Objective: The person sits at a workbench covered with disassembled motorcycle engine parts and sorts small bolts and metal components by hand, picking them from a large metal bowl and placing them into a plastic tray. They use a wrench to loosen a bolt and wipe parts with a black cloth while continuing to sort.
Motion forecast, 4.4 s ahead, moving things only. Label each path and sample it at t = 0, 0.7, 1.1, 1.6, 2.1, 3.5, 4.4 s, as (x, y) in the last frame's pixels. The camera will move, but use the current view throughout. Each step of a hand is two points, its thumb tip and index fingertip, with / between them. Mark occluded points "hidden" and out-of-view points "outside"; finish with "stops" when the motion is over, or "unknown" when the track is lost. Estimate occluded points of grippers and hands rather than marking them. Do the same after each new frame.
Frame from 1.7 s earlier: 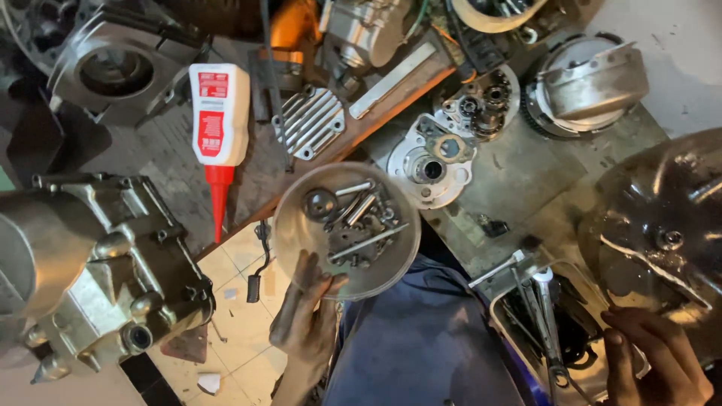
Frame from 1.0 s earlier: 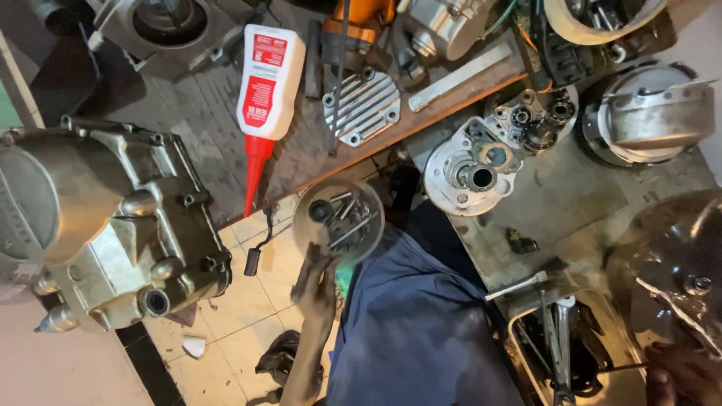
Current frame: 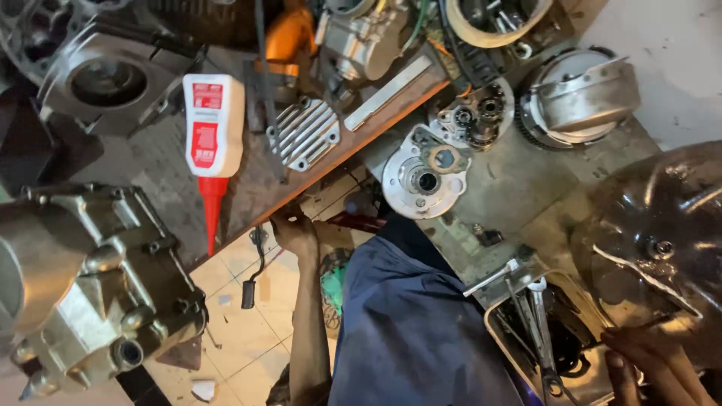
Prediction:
pair of long steel studs: hidden (674, 351) (674, 351) outside hidden outside outside
left hand: (296, 201)/(284, 203) (613, 260)/(617, 253) outside outside outside outside outside
right hand: (613, 350)/(614, 338) outside outside outside outside outside outside

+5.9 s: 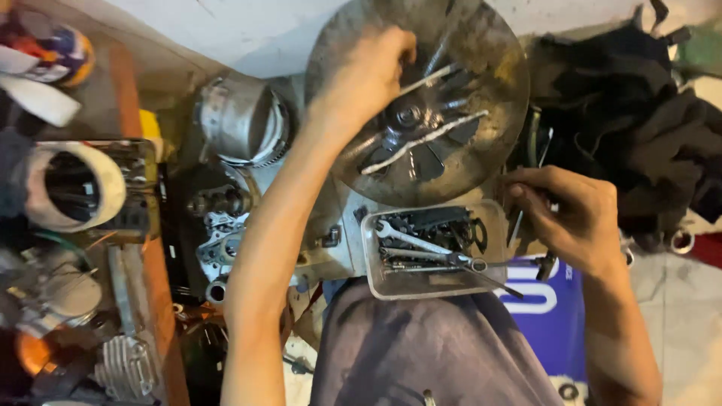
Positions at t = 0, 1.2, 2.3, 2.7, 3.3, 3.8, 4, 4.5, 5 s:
pair of long steel studs: (400, 94) (366, 127) stops
silver combination wrenches: (429, 246) (440, 214) (328, 212) (344, 191) (348, 220) hidden hidden hidden hidden
single long steel stud: (468, 271) (468, 271) (468, 271) (468, 271) (433, 252) (437, 246) (430, 239) (371, 196) (321, 200)
small metal cap nut: hidden hidden hidden hidden hidden hidden hidden (462, 245) (455, 230)
left hand: (394, 74)/(406, 56) (405, 237)/(409, 217) (327, 232)/(323, 212) (353, 201)/(340, 175) (346, 191)/(329, 183) (349, 208)/(349, 197) (386, 238)/(390, 216) (352, 191)/(362, 186) (361, 213)/(367, 202)
right hand: (511, 188)/(509, 176) (453, 217)/(450, 195) (494, 214)/(487, 205) (495, 213)/(488, 204) (452, 275)/(435, 251) (450, 266)/(453, 255) (446, 262)/(450, 250) (434, 198)/(406, 209) (441, 232)/(437, 219)

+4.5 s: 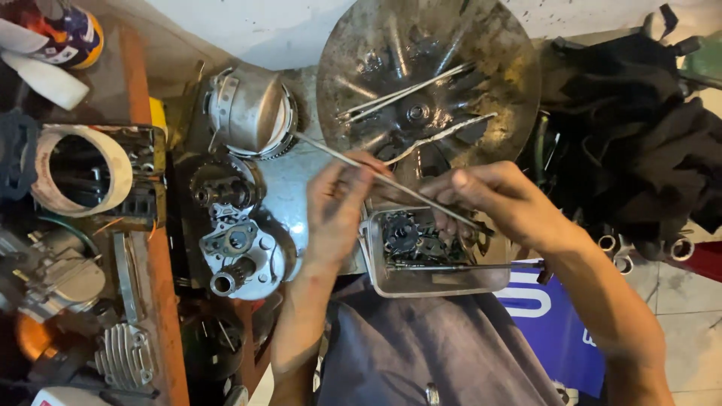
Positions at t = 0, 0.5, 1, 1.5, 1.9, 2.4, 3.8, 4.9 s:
single long steel stud: (391, 183) (343, 184) (377, 178) (380, 178) (373, 174) (397, 201) (467, 231) (430, 197)
small metal cap nut: (483, 230) (476, 215) (469, 200) (474, 202) hidden hidden (507, 171) (509, 188)
left hand: (375, 175)/(385, 171) (385, 194)/(390, 185) (396, 185)/(406, 181) (385, 180)/(396, 178) (384, 178)/(398, 178) (421, 207)/(432, 196) (438, 274)/(446, 282) (409, 242)/(422, 245)
right hand: (457, 183)/(426, 196) (462, 218)/(457, 205) (458, 211)/(467, 185) (462, 206)/(471, 190) (464, 208)/(477, 199) (472, 220)/(471, 198) (515, 203)/(480, 199) (522, 198)/(493, 206)

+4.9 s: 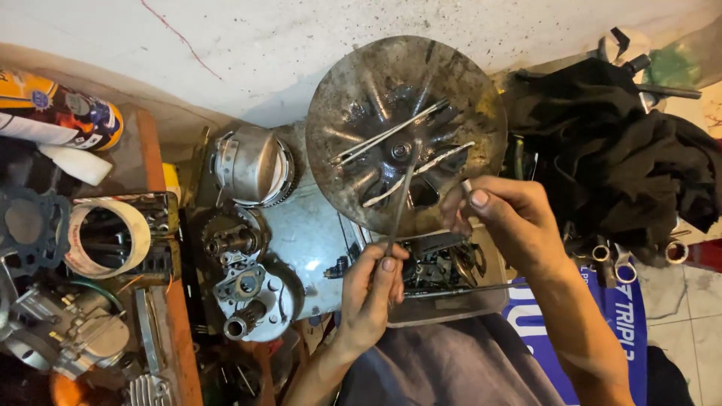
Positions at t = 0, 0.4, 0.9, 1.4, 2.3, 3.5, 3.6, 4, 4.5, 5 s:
single long steel stud: (399, 212) (368, 184) (397, 160) (371, 195) (363, 200) (382, 224) (390, 225) (383, 177) (380, 184) (384, 184)
dirty white toothbrush: (419, 170) (419, 170) (419, 170) (419, 170) (460, 166) (462, 111) (448, 106) (422, 143) (430, 168) (445, 176)
small metal cap nut: (467, 187) (455, 199) hidden hidden (362, 181) (362, 181) (362, 181) hidden hidden hidden
left hand: (388, 260)/(402, 260) (379, 226)/(386, 213) (409, 219)/(423, 214) (376, 200)/(366, 195) (356, 232)/(353, 201) (369, 243)/(370, 225) (378, 243)/(377, 228) (393, 178)/(389, 150) (396, 183)/(395, 180) (384, 182)/(396, 188)
right hand: (476, 195)/(455, 207) (477, 194)/(455, 219) (447, 213)/(420, 249) (612, 165)/(570, 192) (500, 176)/(481, 145) (467, 170)/(460, 155) (447, 169)/(438, 159) (471, 188)/(454, 145) (501, 206)/(473, 171) (508, 210)/(480, 173)

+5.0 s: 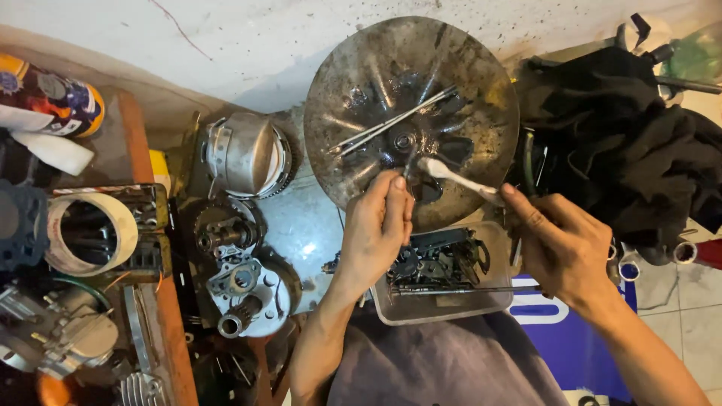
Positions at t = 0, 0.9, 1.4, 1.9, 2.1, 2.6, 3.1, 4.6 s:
single long steel stud: (402, 184) (404, 183) (402, 184) (394, 171) (395, 183) (360, 157) (351, 164) (371, 216)
dirty white toothbrush: (465, 183) (460, 177) (454, 179) (466, 176) (454, 177) (434, 168) (487, 192) (487, 192)
left hand: (404, 182)/(414, 190) (410, 179)/(413, 180) (416, 179)/(407, 182) (404, 171)/(400, 169) (408, 177)/(407, 170) (364, 149)/(364, 137) (357, 162)/(353, 150) (412, 192)/(410, 175)
right hand: (525, 226)/(505, 186) (509, 215)/(496, 181) (498, 214)/(487, 182) (522, 216)/(510, 184) (513, 214)/(499, 182) (474, 188)/(469, 161) (400, 190)/(386, 174) (444, 177)/(464, 132)

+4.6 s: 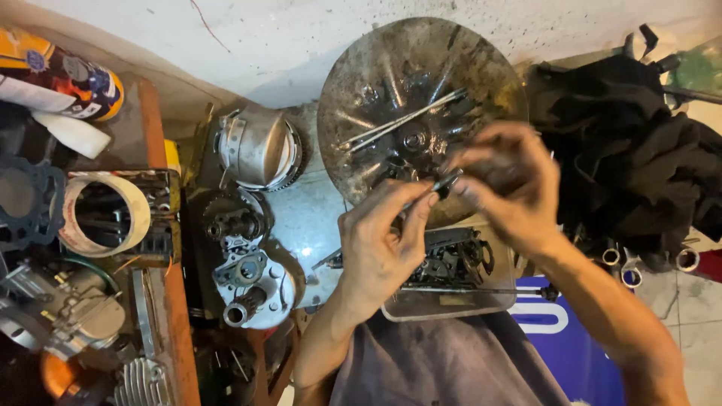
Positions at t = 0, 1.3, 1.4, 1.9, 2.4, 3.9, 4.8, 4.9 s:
single long steel stud: (386, 221) (385, 222) (385, 222) (409, 193) (469, 192) (471, 209) (484, 204) (475, 206)
black cloth rag: (626, 155) (626, 155) (626, 155) (643, 199) (660, 192) (661, 216) (639, 199) (637, 199)
left hand: (427, 198)/(426, 181) (427, 204)/(422, 188) (425, 200)/(424, 181) (424, 186)/(419, 175) (518, 193)/(524, 179) (507, 211)/(519, 206) (540, 207)/(541, 195) (538, 210)/(542, 195)
right hand: (460, 183)/(482, 138) (488, 154)/(483, 140) (455, 192)/(444, 169) (635, 200)/(665, 180) (621, 224)/(634, 209) (610, 221)/(612, 211) (593, 207)/(625, 212) (579, 204)/(619, 209)

